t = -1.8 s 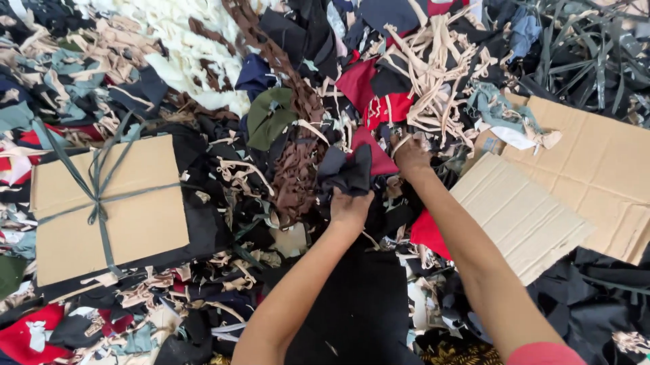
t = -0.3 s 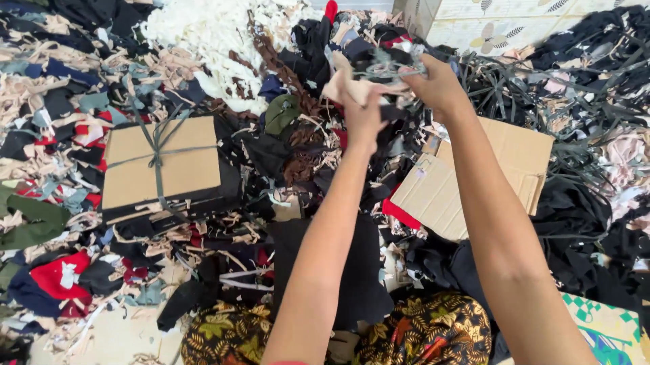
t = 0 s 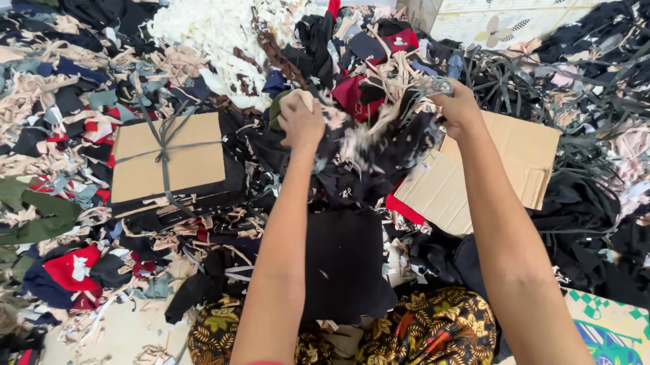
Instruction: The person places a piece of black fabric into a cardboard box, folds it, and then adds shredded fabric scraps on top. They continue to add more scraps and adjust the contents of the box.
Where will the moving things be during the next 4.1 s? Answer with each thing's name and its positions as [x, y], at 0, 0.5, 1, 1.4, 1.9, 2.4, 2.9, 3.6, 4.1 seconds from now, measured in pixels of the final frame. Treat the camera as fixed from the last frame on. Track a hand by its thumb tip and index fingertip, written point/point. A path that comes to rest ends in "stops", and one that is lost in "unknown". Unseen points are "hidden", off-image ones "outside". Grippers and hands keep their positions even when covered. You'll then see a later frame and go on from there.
bunch of grey-blue and beige fabric scraps: [391, 117] [443, 78] [353, 190] [317, 265] [329, 258] [334, 247] [332, 256] [327, 259] [339, 252]
left hand: [319, 96]/[296, 95] [316, 56]/[308, 48] [288, 172]/[312, 171] [314, 254]/[308, 242] [313, 252]/[306, 240] [331, 258]/[319, 238] [303, 238]/[302, 244] [303, 271]/[297, 238] [330, 295]/[318, 278]
right hand: [429, 87]/[434, 77] [455, 60]/[451, 65] [384, 165]/[382, 159] [329, 261]/[319, 238] [339, 266]/[339, 234] [343, 259]/[343, 231] [364, 249]/[353, 231] [352, 261]/[350, 232] [356, 296]/[353, 274]

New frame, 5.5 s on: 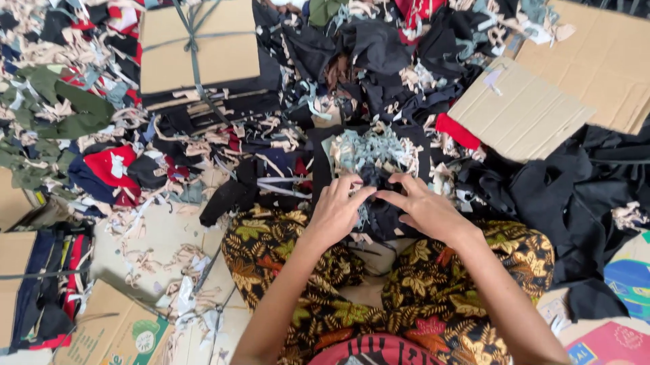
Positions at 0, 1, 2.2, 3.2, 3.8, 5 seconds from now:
dark charcoal fabric piece: [376, 47] [376, 47] [376, 47] [348, 53] [351, 77] [351, 77]
small bundle of beige fabric strips: [416, 77] [416, 77] [416, 77] [415, 45] [393, 187] [364, 193]
left hand: [353, 204]/[370, 190] [360, 216]/[364, 201] [395, 191]/[381, 158] [368, 98]/[362, 76] [368, 202]/[376, 181] [438, 195]/[439, 185]
right hand: [401, 212]/[383, 196] [398, 210]/[392, 204] [394, 176]/[385, 169] [423, 49]/[420, 41] [422, 193]/[404, 175] [445, 184]/[438, 164]

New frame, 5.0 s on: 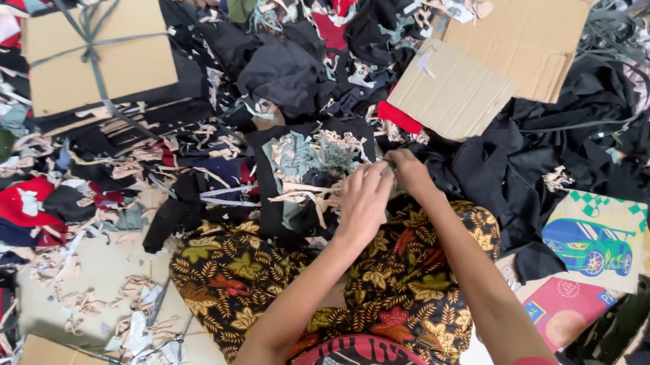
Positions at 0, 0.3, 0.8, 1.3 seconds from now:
small bundle of beige fabric strips: [313, 196] [298, 196] [322, 193] [290, 201]
clump of white and beige fabric scraps: [388, 167] [395, 174] [438, 126] [312, 199]
left hand: [386, 187]/[386, 177] [345, 190]/[347, 184] [321, 221]/[323, 206] [270, 193]/[280, 185]
right hand: [397, 172]/[388, 153] [408, 177]/[400, 171] [435, 126]/[434, 113] [320, 193]/[302, 193]

